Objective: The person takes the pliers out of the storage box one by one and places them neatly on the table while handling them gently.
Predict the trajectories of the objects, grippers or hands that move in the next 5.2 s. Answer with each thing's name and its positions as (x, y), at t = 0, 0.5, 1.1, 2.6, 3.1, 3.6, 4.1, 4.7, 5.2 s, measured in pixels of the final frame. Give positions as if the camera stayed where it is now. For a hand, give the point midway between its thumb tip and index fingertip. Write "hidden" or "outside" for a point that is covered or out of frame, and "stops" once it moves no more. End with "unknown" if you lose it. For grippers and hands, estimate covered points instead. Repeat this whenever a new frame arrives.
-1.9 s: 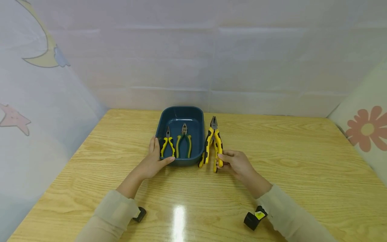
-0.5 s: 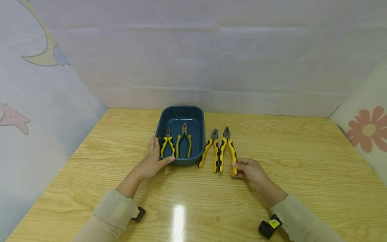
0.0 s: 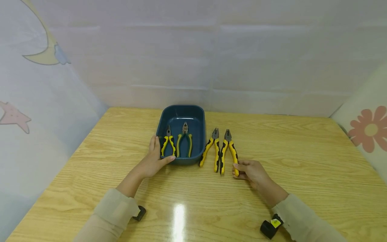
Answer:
right hand: (238, 164) (239, 163) (237, 166) (241, 165) (239, 160) (228, 155) (222, 150) (214, 147) (207, 145)

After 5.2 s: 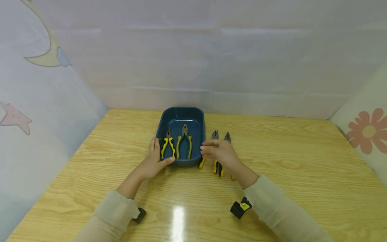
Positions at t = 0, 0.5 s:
right hand: (206, 146) (199, 144)

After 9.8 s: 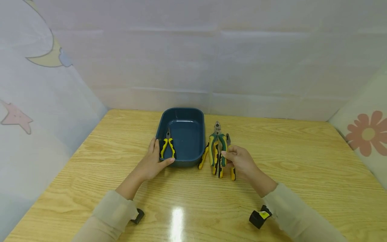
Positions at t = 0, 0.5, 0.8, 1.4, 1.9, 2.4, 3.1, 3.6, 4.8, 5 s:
green-handled combination pliers: (218, 140) (223, 141) (228, 142) (236, 146) (240, 148) (243, 150) (246, 152) stops
right hand: (227, 155) (232, 155) (238, 156) (246, 159) (249, 161) (254, 163) (256, 165) (256, 166) (254, 170) (254, 170)

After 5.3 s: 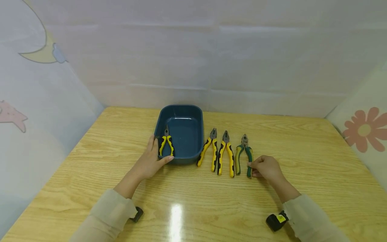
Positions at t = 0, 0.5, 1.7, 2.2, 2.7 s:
right hand: (255, 166) (258, 163) (238, 154) (223, 152) (215, 149)

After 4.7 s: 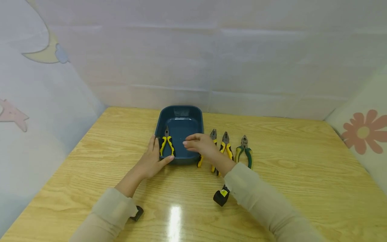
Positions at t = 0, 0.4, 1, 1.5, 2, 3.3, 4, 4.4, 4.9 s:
right hand: (188, 141) (183, 141) (177, 142) (175, 143) (176, 144) (175, 148) stops

